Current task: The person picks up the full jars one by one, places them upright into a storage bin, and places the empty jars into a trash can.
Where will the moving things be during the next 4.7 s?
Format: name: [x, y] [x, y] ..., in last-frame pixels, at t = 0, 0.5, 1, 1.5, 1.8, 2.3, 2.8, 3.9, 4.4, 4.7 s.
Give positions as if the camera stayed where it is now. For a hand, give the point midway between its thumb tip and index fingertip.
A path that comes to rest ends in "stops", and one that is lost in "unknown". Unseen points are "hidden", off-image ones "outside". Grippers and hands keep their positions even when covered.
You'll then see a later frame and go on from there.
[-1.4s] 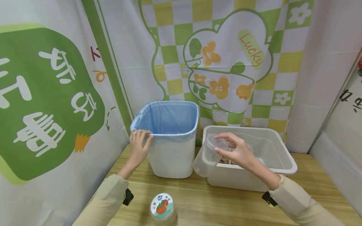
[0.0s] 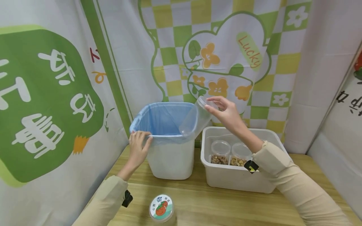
clear empty plastic jar with plain lid: [196, 117] [188, 113] [184, 117] [183, 130] hidden hidden hidden hidden hidden hidden
right hand: [201, 104] [192, 99] [183, 104] [180, 108] [181, 113] [180, 122] [179, 132] [173, 167] [169, 182] [167, 190]

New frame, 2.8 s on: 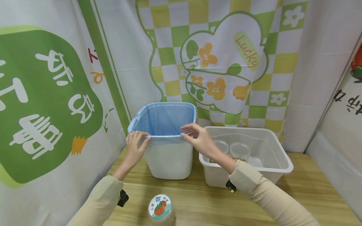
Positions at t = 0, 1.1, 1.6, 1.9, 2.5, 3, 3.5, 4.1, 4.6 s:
clear jar with orange fruit label on lid: [161, 210] [161, 210] [161, 210] [161, 210] [161, 210] [161, 210] [162, 210] [162, 207] [168, 203]
right hand: [176, 131] [171, 167] [167, 182] [165, 190] [161, 200] [160, 206] [158, 210] [159, 207] [164, 199]

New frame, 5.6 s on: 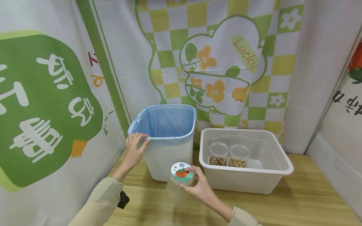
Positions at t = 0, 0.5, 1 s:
clear jar with orange fruit label on lid: [180, 182] [185, 165] [187, 149]
right hand: [178, 176] [183, 159] [187, 142]

